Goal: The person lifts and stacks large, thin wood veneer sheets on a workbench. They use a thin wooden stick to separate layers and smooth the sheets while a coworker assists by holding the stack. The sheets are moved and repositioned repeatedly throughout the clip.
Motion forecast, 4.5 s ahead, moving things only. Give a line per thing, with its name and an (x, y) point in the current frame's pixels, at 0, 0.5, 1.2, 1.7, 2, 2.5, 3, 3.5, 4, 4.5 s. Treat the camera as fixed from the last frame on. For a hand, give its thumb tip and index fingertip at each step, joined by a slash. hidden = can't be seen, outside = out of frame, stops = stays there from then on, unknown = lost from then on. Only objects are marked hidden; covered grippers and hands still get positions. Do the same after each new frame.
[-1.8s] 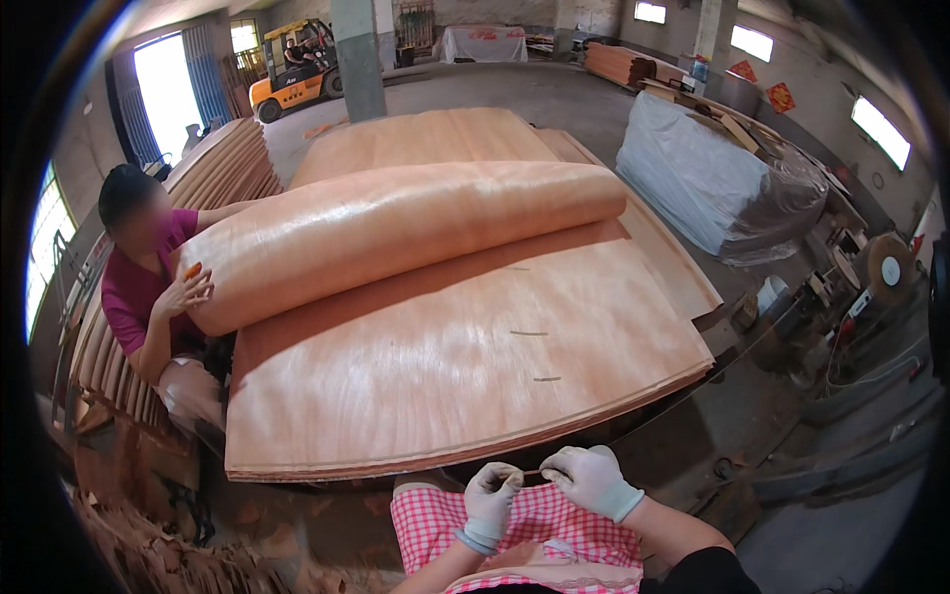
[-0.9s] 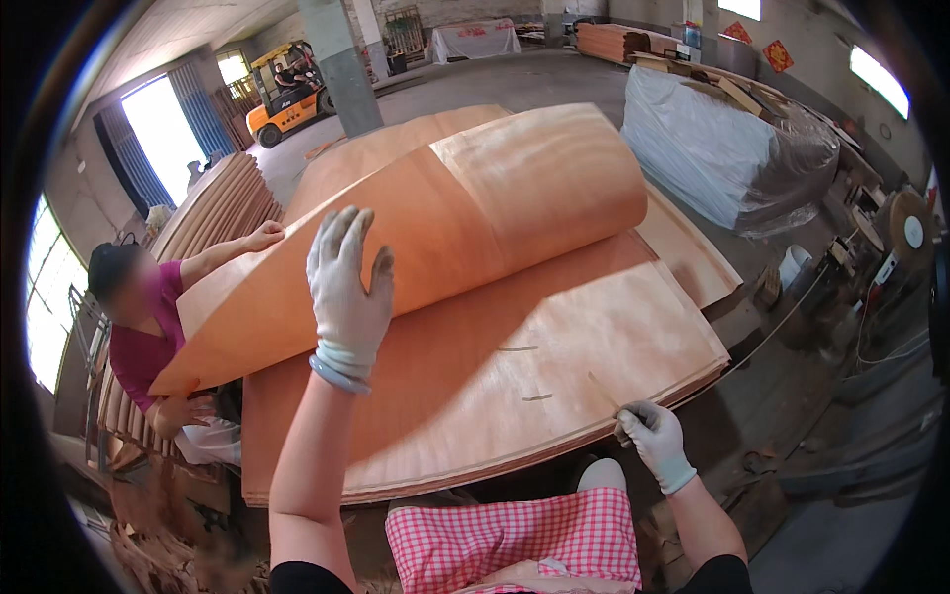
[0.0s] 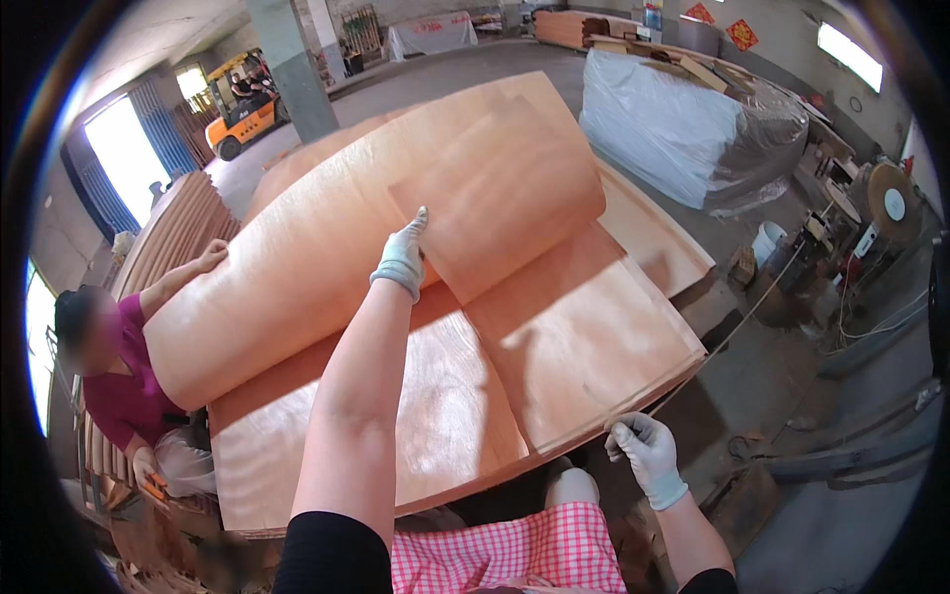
thin brown tape strip: (620, 422) (696, 341) (621, 334) (470, 334) (501, 340) (516, 340) (543, 341) (541, 339) (619, 355) (504, 390)
split wood veneer sheet: (497, 208) (520, 337) (495, 355) (469, 373) stops
left hand: (414, 217)/(414, 224) (487, 418)/(500, 403) (470, 358)/(435, 353) (515, 363)/(494, 352) (512, 359)/(489, 342) (517, 363)/(503, 338) (517, 363)/(510, 340) (517, 364)/(510, 341) (518, 362)/(511, 341) (474, 390)/(440, 370)
right hand: (616, 427)/(610, 429) (706, 367)/(697, 372) (564, 312)/(565, 317) (488, 338)/(488, 344) (511, 340)/(516, 348) (527, 336)/(533, 339) (567, 345)/(574, 342) (557, 329)/(558, 320) (528, 364)/(531, 362) (512, 390)/(519, 392)

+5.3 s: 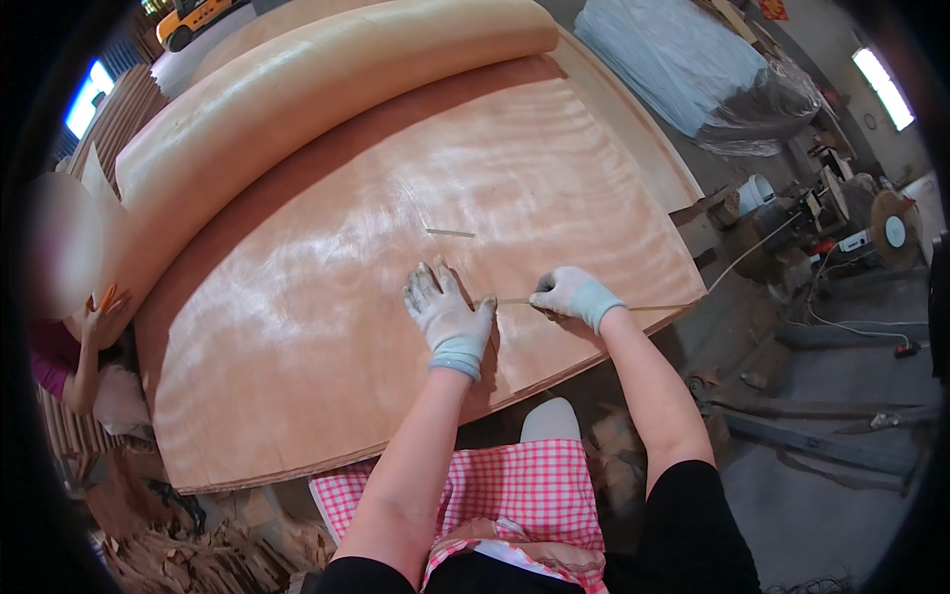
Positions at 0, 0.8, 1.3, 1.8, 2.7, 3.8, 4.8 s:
thin brown tape strip: (514, 301) (524, 391) (422, 446) (334, 458) (286, 466) (346, 437) (575, 348)
left hand: (490, 299)/(434, 260) (496, 384)/(515, 382) (389, 434)/(391, 429) (258, 472)/(258, 471) (203, 475)/(203, 477) (187, 465)/(175, 477) (439, 391)/(404, 348)
right hand: (535, 302)/(542, 308) (539, 404)/(541, 395) (440, 450)/(444, 443) (422, 436)/(428, 416) (474, 408)/(487, 409) (531, 370)/(552, 360) (665, 307)/(663, 302)

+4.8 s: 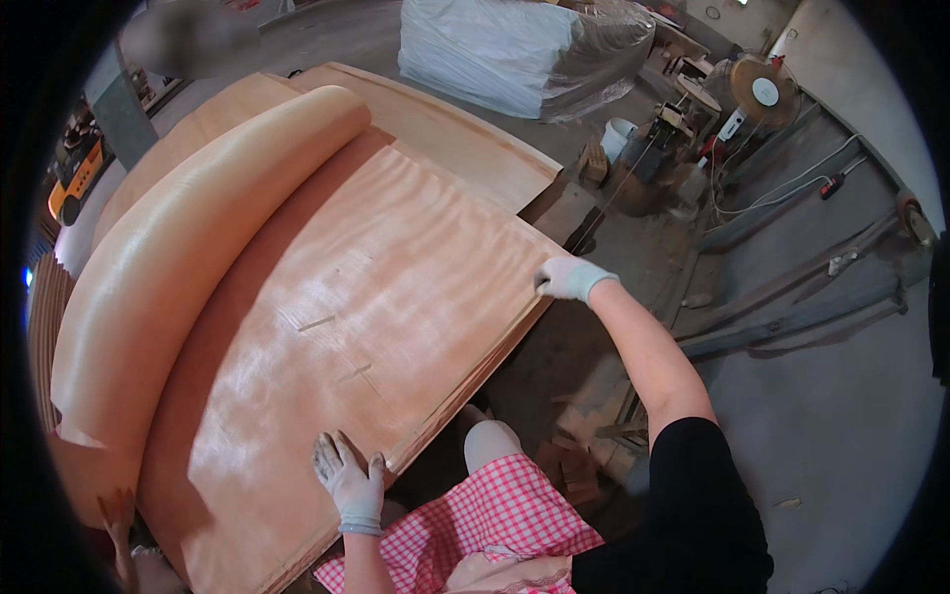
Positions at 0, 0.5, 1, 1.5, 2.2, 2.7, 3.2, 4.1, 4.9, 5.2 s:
thin brown tape strip: (472, 371) (615, 239) (470, 456) (318, 532) (263, 501) (322, 470) (271, 540) (291, 560) (388, 456) (408, 434)
left hand: (378, 459)/(333, 435) (377, 461)/(336, 438) (430, 518)/(413, 511) (301, 544)/(301, 545) (257, 521)/(236, 522) (272, 520)/(257, 508) (255, 544)/(263, 538) outside (277, 527)/(254, 517) (367, 462)/(317, 441)
right hand: (542, 293)/(541, 289) (578, 261)/(585, 261) (418, 528)/(414, 520) (338, 527)/(348, 514) (268, 494)/(278, 488) (277, 519)/(285, 511) (273, 541)/(284, 541) (409, 437)/(423, 430) (412, 432)/(432, 420) (431, 410)/(439, 401)

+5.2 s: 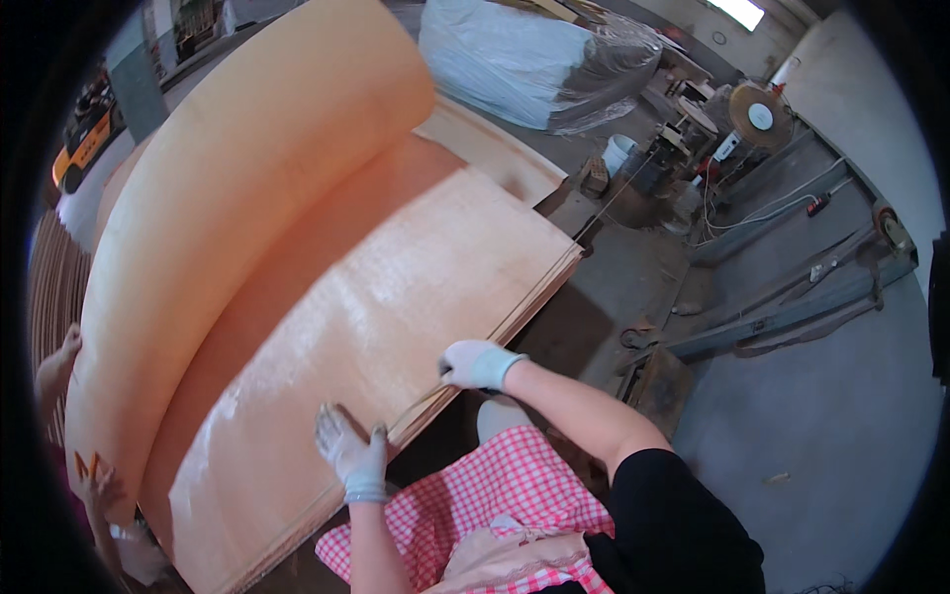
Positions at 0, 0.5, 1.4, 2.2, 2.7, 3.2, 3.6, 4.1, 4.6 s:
thin brown tape strip: (420, 402) (510, 310) (406, 523) (228, 593) (251, 549) (428, 401) (523, 307) (606, 269) (591, 277)
left hand: (376, 430)/(327, 406) (364, 447)/(318, 418) (400, 498)/(397, 499) (215, 581)/(215, 584) (208, 578)/(196, 589) (409, 407)/(360, 381) (396, 421)/(347, 393) (387, 424)/(342, 394) (388, 421)/(345, 392)
right hand: (445, 379)/(451, 372) (559, 265)/(560, 263) (407, 503)/(392, 481) (435, 393)/(450, 380) (447, 386)/(467, 371) (440, 384)/(448, 375) (561, 264)/(563, 261) (555, 308)/(558, 310) (558, 303)/(557, 299)

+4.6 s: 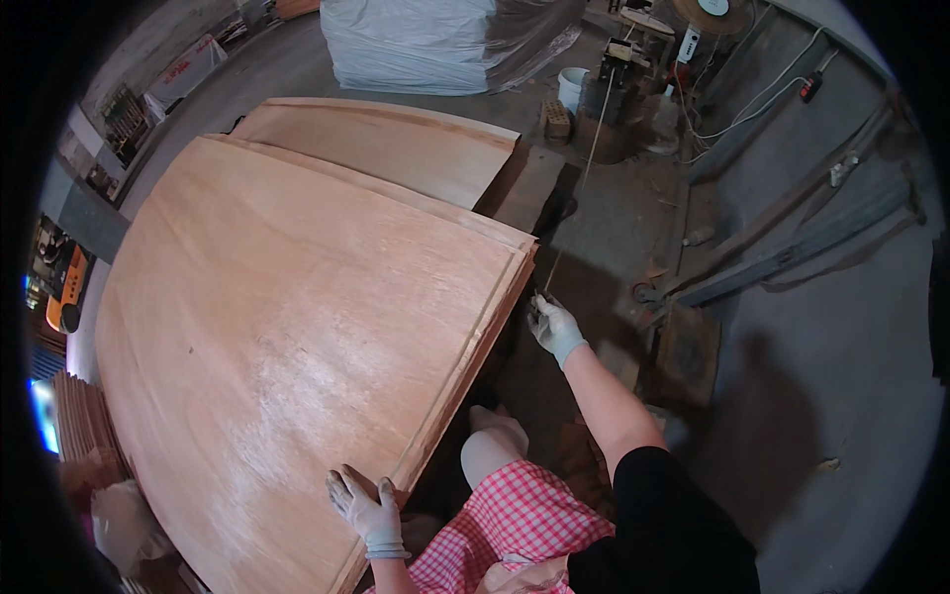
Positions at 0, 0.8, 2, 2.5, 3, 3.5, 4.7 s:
thin brown tape strip: (554, 270) (585, 144) stops
left hand: (385, 484)/(338, 468) (379, 491)/(333, 477) (389, 482)/(342, 469) (350, 506)/(310, 507) (302, 570)/(282, 582) outside (340, 536)/(307, 530)
right hand: (537, 296)/(536, 290) (566, 316)/(565, 310) (455, 281)/(466, 245) (381, 431)/(364, 393) (362, 497)/(333, 469) (375, 478)/(344, 452) (388, 411)/(383, 371)

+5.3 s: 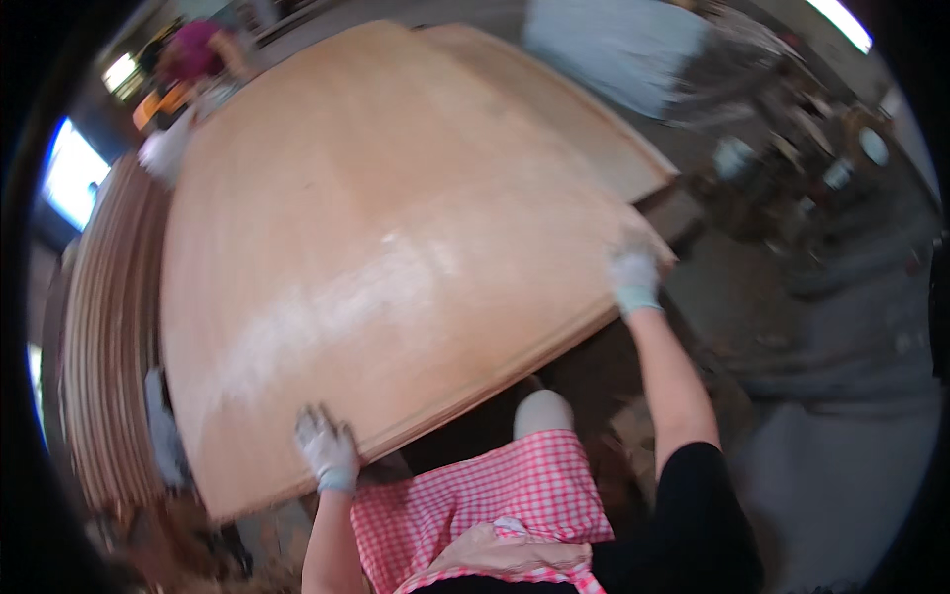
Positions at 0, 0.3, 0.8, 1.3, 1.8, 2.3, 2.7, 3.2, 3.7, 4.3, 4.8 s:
large wood veneer sheet: (378, 245) (378, 245) (378, 245) (195, 376) (174, 394) (180, 388) (183, 387) (169, 405) (169, 403) (165, 415) (165, 416)
left hand: (343, 428)/(316, 409) (359, 440)/(327, 421) (271, 477)/(252, 483) (256, 512)/(250, 521) (248, 511)/(245, 527) (244, 503)/(252, 508) (251, 502)/(258, 506) (251, 508)/(245, 518) (242, 505)/(248, 511) stops
right hand: (597, 257)/(612, 241) (631, 270)/(644, 255) (369, 392)/(350, 361) (266, 461)/(252, 450) (222, 483)/(225, 483) (229, 489)/(231, 481) (225, 492)/(220, 491) (217, 484)/(213, 491) stops

